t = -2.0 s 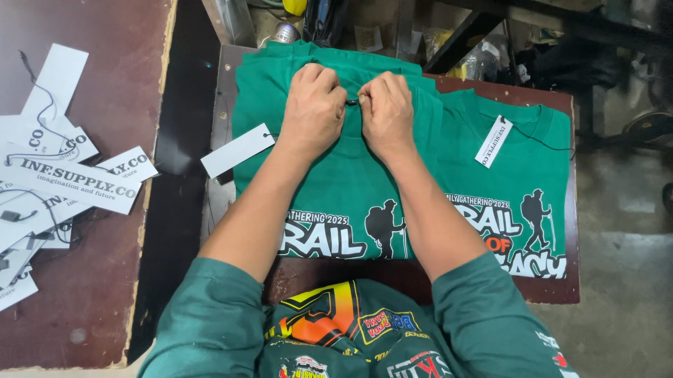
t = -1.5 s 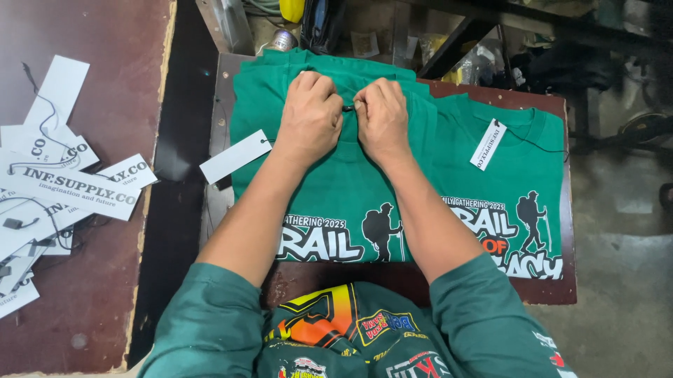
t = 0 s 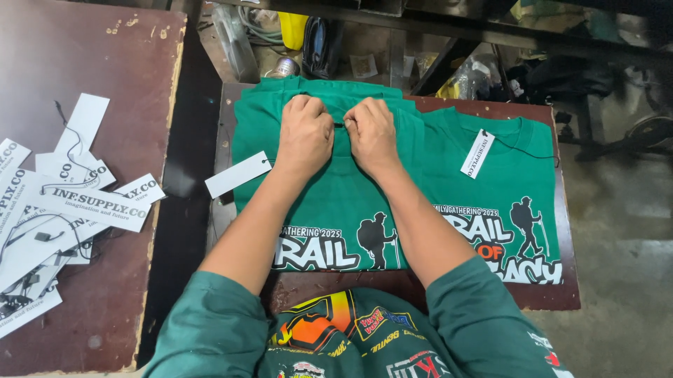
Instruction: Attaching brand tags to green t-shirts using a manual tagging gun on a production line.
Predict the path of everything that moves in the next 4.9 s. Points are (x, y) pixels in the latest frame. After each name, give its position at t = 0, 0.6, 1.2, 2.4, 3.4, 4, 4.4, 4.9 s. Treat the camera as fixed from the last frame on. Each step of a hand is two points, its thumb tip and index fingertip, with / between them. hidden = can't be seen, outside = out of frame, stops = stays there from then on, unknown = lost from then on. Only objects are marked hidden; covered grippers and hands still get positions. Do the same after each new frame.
left hand: (329, 120)/(320, 131) (324, 119)/(329, 117) (329, 119)/(323, 121) (335, 117)/(330, 118) (334, 117)/(326, 119) stops

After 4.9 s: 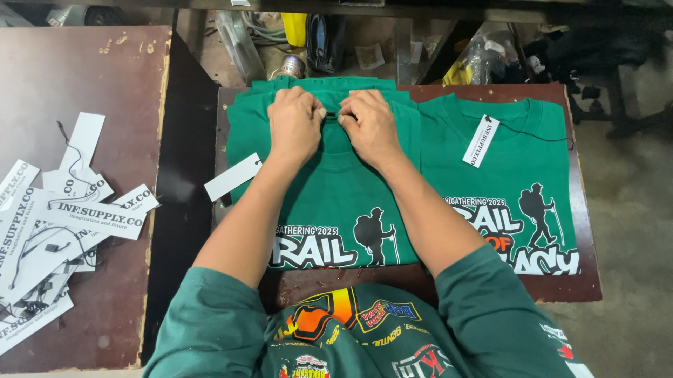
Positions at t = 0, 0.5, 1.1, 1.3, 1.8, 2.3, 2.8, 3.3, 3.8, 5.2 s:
right hand: (340, 116)/(344, 117) (340, 115)/(344, 117) (339, 114)/(344, 117) (339, 113)/(343, 117) (339, 113)/(343, 118) (339, 113)/(343, 118) (339, 112)/(342, 117) (340, 112)/(344, 117) (349, 104)/(349, 109) (340, 113)/(345, 118)

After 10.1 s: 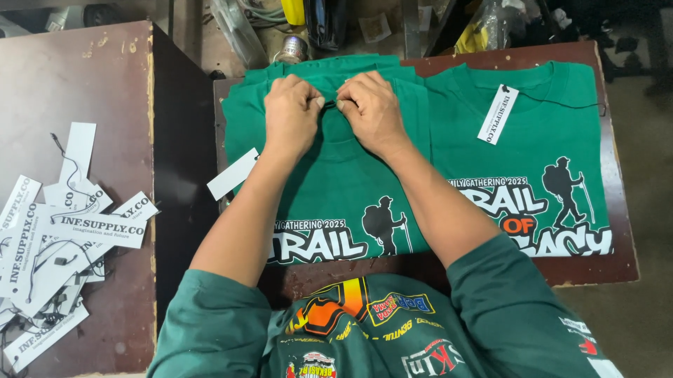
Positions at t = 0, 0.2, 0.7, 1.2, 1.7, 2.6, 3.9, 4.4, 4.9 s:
folded green printed t-shirt: (329, 171) (329, 171) (329, 171) (329, 171) (330, 172) (329, 173) (329, 176) (328, 167) (386, 138)
white brand tag with black string: (233, 173) (234, 173) (234, 173) (241, 170) (340, 141) (340, 124) (329, 143) (329, 143) (341, 107)
left hand: (319, 100)/(315, 103) (321, 96)/(315, 100) (326, 103)/(319, 102) (322, 93)/(324, 95) (325, 74)/(328, 72) (320, 76)/(322, 75) (372, 244)/(375, 229) (319, 258)/(325, 235) (312, 226)/(340, 204)
right hand: (338, 100)/(343, 103) (338, 100)/(343, 103) (331, 104)/(336, 103) (375, 84)/(371, 82) (463, 122)/(457, 119) (446, 133)/(443, 134) (442, 130)/(449, 96) (404, 142)/(428, 101) (457, 68)/outside

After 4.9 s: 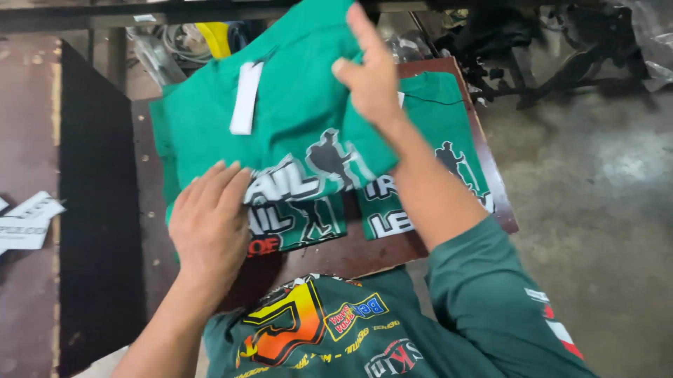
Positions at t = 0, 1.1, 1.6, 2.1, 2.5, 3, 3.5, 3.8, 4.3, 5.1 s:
folded green printed t-shirt: (284, 116) (413, 152) (398, 171) (413, 158) stops
white brand tag with black string: (246, 98) (391, 131) stops
white brand tag with black string: (16, 233) (16, 233) (16, 233) (16, 233) (14, 249) outside (92, 226) (135, 216) (187, 205) (181, 212)
left hand: (226, 199)/(249, 174) (404, 239)/(409, 204) (281, 222)/(263, 198) (43, 277)/(11, 254) outside outside (140, 245)/(120, 209) (203, 189)/(201, 187) (253, 146)/(238, 112) (246, 139)/(243, 138)
right hand: (339, 65)/(355, 7) (469, 122)/(474, 91) (393, 143)/(396, 123) (129, 209)/(113, 187) outside outside (66, 253)/(88, 250) (224, 184)/(228, 187) (241, 128)/(241, 125) (249, 126)/(246, 116)

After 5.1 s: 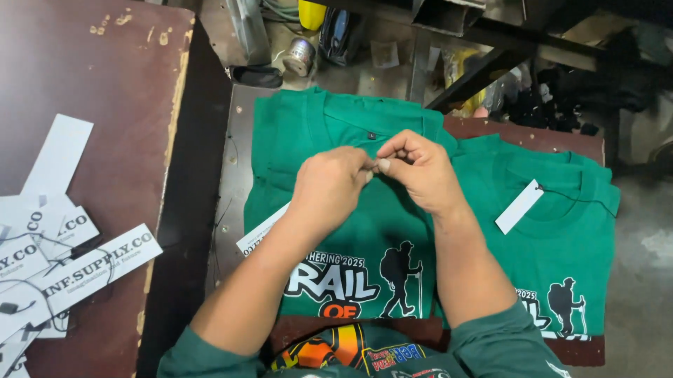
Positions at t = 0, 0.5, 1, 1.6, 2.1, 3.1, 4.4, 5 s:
white brand tag with black string: (263, 231) (248, 238) (258, 229) (258, 229) (259, 228) (250, 233) (246, 233) hidden
left hand: (366, 177)/(363, 175) (359, 124)/(357, 124) (357, 130)/(351, 134) (358, 125)/(353, 130) (362, 128)/(356, 130) (356, 120)/(350, 122) (360, 123)/(353, 123) (359, 121)/(356, 119)
right hand: (376, 165)/(377, 152) (397, 134)/(396, 130) (372, 136)/(376, 138) (370, 128)/(378, 133) (378, 122)/(382, 129) (377, 140)/(378, 128) (380, 130)/(385, 134) (381, 129)/(385, 136)

